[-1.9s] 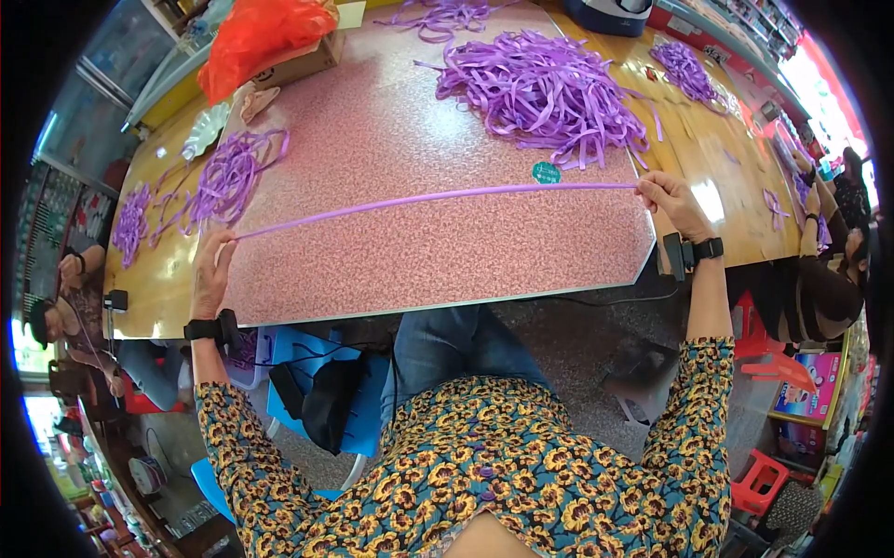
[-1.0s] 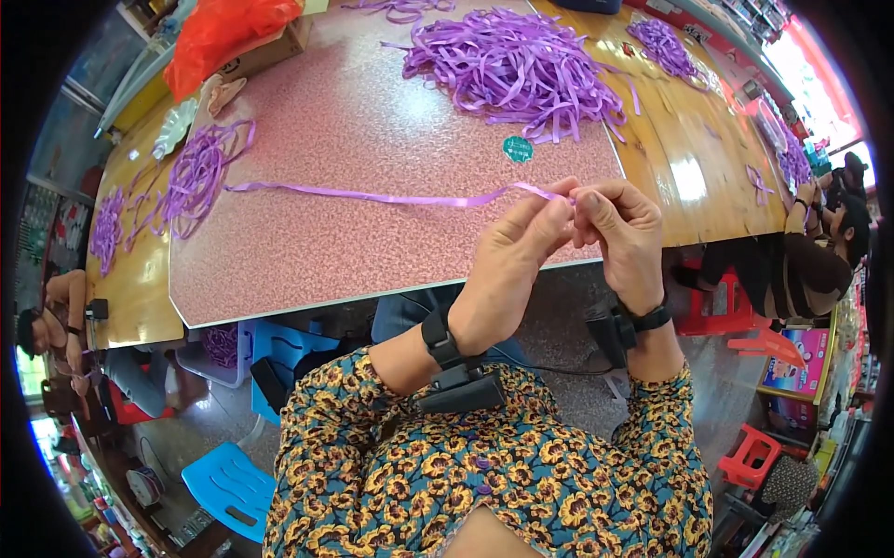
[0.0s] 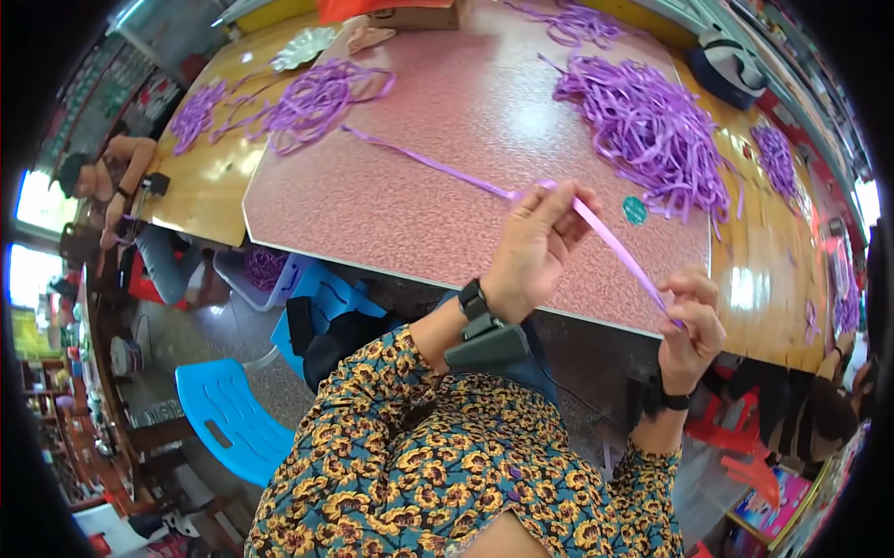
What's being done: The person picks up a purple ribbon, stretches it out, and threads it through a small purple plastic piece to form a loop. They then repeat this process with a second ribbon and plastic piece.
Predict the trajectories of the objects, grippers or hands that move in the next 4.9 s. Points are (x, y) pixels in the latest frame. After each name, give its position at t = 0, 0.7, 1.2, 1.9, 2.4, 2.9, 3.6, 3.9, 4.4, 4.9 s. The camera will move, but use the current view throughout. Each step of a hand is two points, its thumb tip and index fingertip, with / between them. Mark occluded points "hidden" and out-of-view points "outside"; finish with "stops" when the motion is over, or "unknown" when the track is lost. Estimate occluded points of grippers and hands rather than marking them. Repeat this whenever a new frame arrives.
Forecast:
purple ribbon: (503, 193) (535, 182) (576, 216) (617, 285) (546, 231) (554, 233) (571, 247) stops
small purple plastic clasp: (677, 322) hidden hidden (629, 251) (608, 278) (616, 282) (618, 286) stops
left hand: (562, 188)/(574, 191) (349, 118)/(367, 110) (374, 115)/(394, 103) (570, 250)/(586, 236) (593, 291)/(602, 276) (605, 294)/(613, 276) (605, 300)/(612, 283) (607, 297)/(617, 276) (603, 297)/(606, 286) (603, 301)/(615, 281)
right hand: (657, 324)/(668, 311) (793, 359)/(788, 352) (799, 338)/(790, 337) (632, 273)/(624, 237) (625, 289)/(613, 270) (626, 293)/(620, 273) (633, 290)/(623, 281) (631, 290)/(627, 280) (629, 286)/(620, 278) (621, 286)/(621, 279)

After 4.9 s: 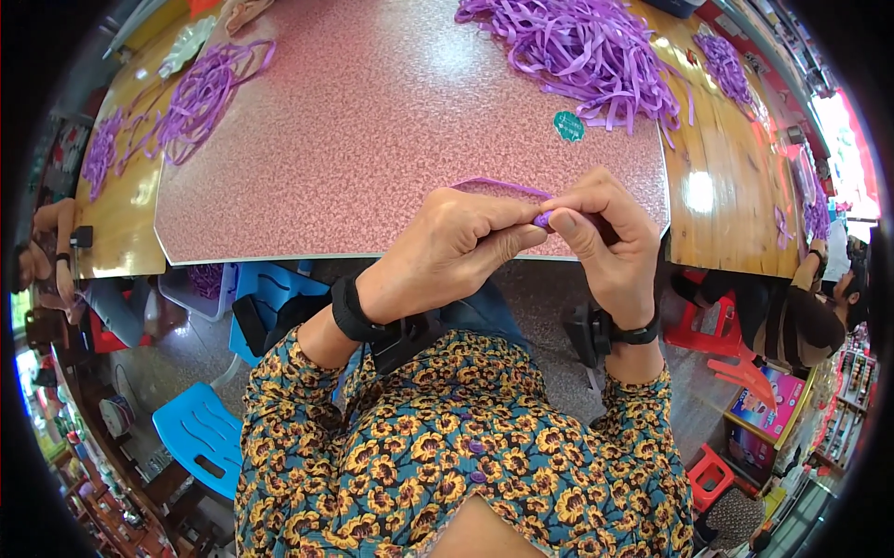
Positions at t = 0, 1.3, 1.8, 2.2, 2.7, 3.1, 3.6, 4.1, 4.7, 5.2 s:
purple ribbon: (492, 184) (499, 174) (503, 177) (521, 159) (520, 154) (522, 153) (523, 153) (534, 163) (533, 161) (537, 175)
small purple plastic clasp: (545, 220) (553, 221) (552, 227) (560, 231) (553, 215) (555, 214) (559, 220) (559, 219) (563, 234) (568, 246)
left hand: (536, 238)/(549, 210) (546, 237)/(534, 244) (545, 240)/(539, 240) (548, 248)/(551, 250) (545, 225)/(552, 222) (540, 219)/(557, 213) (536, 217)/(547, 234) (547, 221)/(552, 228) (543, 225)/(559, 244) (545, 234)/(560, 257)
right hand: (556, 217)/(554, 208) (575, 213)/(554, 216) (556, 226)/(564, 216) (548, 235)/(566, 219) (547, 227)/(558, 205) (552, 225)/(559, 203) (555, 231)/(566, 208) (561, 227)/(572, 212) (558, 244)/(573, 222) (558, 263)/(576, 234)

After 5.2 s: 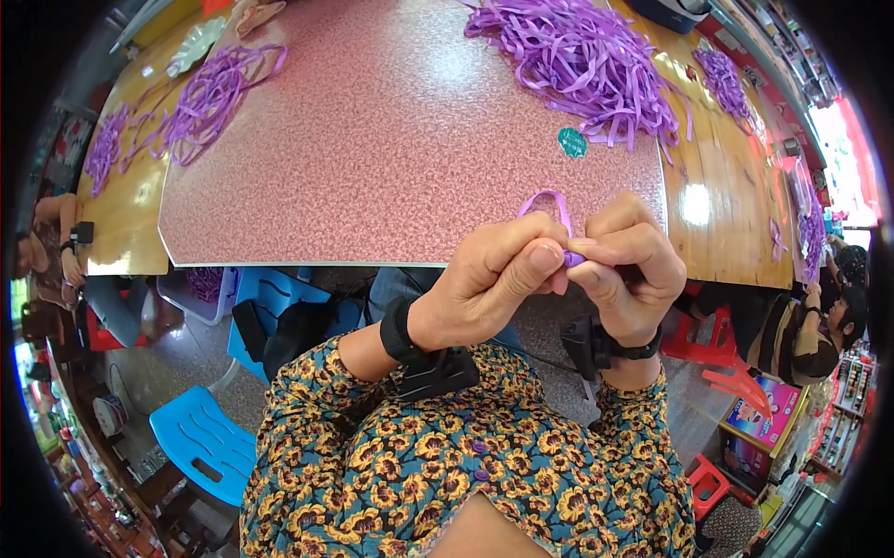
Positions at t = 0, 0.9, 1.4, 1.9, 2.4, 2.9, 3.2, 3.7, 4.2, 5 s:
purple ribbon: (546, 193) (564, 191) (553, 188) (546, 180) (550, 183) (548, 189) (542, 213) (554, 190) (554, 194) (548, 183)
small purple plastic clasp: (573, 258) (561, 234) (555, 223) (554, 226) (564, 235) (546, 223) (540, 213) (548, 216) (545, 220) (553, 213)
left hand: (553, 247)/(565, 268) (564, 237)/(542, 262) (537, 215)/(546, 250) (533, 221)/(548, 251) (549, 237)/(552, 245) (536, 223)/(542, 262) (516, 191)/(541, 243) (533, 217)/(546, 221) stops
right hand: (564, 273)/(581, 247) (572, 248)/(582, 238) (556, 237)/(559, 211) (555, 238)/(560, 212) (567, 243)/(575, 223) (550, 232)/(556, 210) (551, 220)/(548, 198) (558, 226)/(558, 203) (554, 226)/(555, 205) (549, 217)/(555, 196)

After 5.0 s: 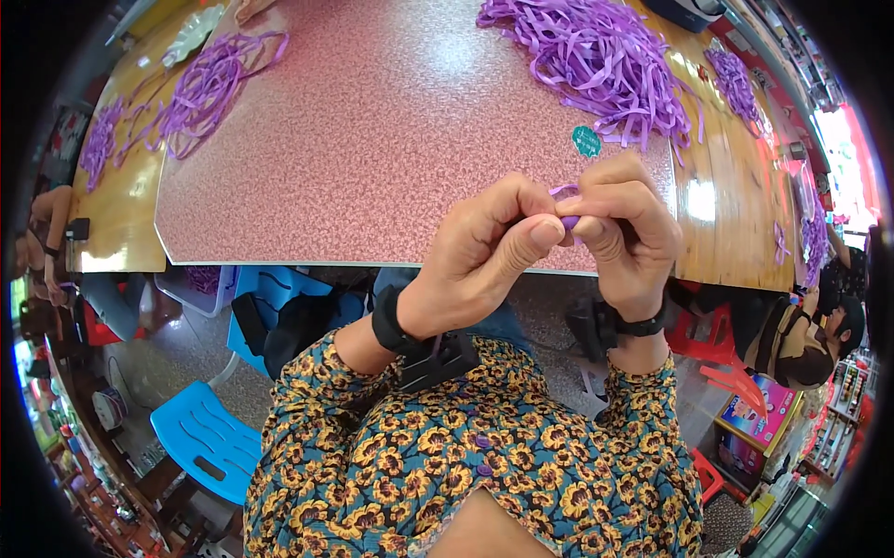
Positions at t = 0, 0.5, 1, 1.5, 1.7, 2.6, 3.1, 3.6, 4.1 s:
purple ribbon: (564, 190) (566, 185) (585, 192) hidden hidden (590, 192) (571, 197) (571, 180) (527, 249)
small purple plastic clasp: (568, 220) (561, 210) (563, 223) (560, 195) (571, 204) (563, 178) (570, 185) (551, 191) (532, 198)
left hand: (552, 225)/(553, 227) (545, 214)/(551, 219) (544, 207)/(561, 229) (535, 179)/(566, 197) (551, 200)/(573, 205) (543, 162)/(558, 211) (556, 183)/(550, 235) (572, 228)/(559, 271) (522, 184)/(529, 232)
right hand: (565, 225)/(571, 203) (566, 215)/(572, 200) (571, 225)/(580, 208) (574, 203)/(582, 186) (577, 211)/(585, 195) (606, 180)/(576, 179) (585, 188)/(577, 219) (569, 227)/(603, 231) (603, 187)/(569, 219)

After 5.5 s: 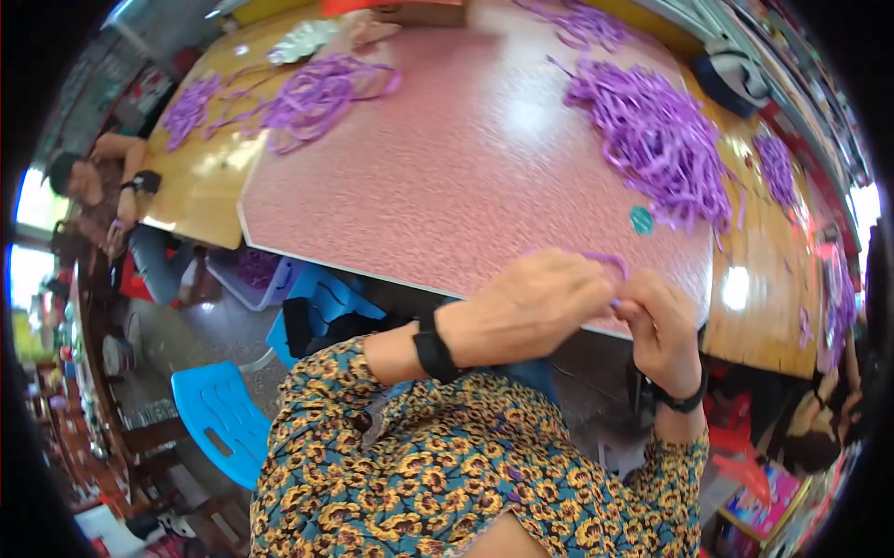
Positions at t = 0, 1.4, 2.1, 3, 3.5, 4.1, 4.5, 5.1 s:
purple ribbon: hidden hidden hidden (653, 142) (653, 202) (640, 211) (671, 243) (664, 253)
left hand: (597, 313)/(602, 297) outside/(668, 550) outside/(698, 543) outside (623, 259)/(655, 187) (490, 195)/(498, 210) (544, 227)/(551, 236) (563, 223)/(563, 216)
right hand: (621, 303)/(622, 301) (657, 188)/(660, 185) (650, 114)/(656, 115) (680, 132)/(652, 132) (612, 279)/(605, 267) (696, 221)/(692, 224) (585, 236)/(580, 199) (582, 220)/(570, 221)

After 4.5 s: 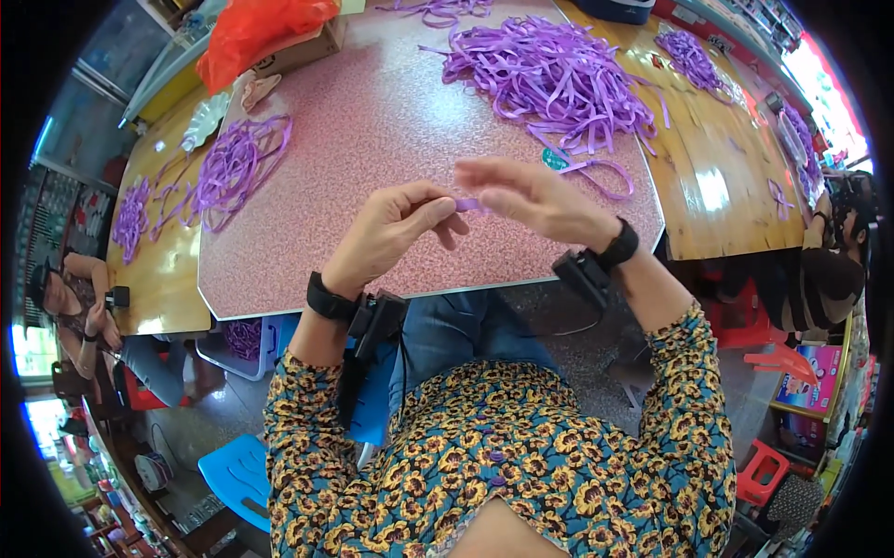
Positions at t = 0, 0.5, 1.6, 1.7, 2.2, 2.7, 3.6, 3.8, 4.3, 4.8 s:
purple ribbon: (580, 167) (574, 180) (573, 184) (572, 184) (581, 185) (590, 183) (574, 183) stops
left hand: (446, 205)/(460, 211) (456, 194)/(454, 188) (472, 202)/(465, 190) (474, 204)/(469, 193) (468, 182)/(471, 182) (480, 184)/(482, 179) (479, 189)/(479, 187) (472, 183)/(475, 185) (484, 193)/(477, 190) (483, 193)/(477, 188)
right hand: (489, 197)/(474, 166) (479, 184)/(471, 190) (499, 170)/(485, 179) (500, 170)/(488, 175) (498, 190)/(489, 183) (495, 185)/(493, 174) (499, 180)/(490, 189) stops

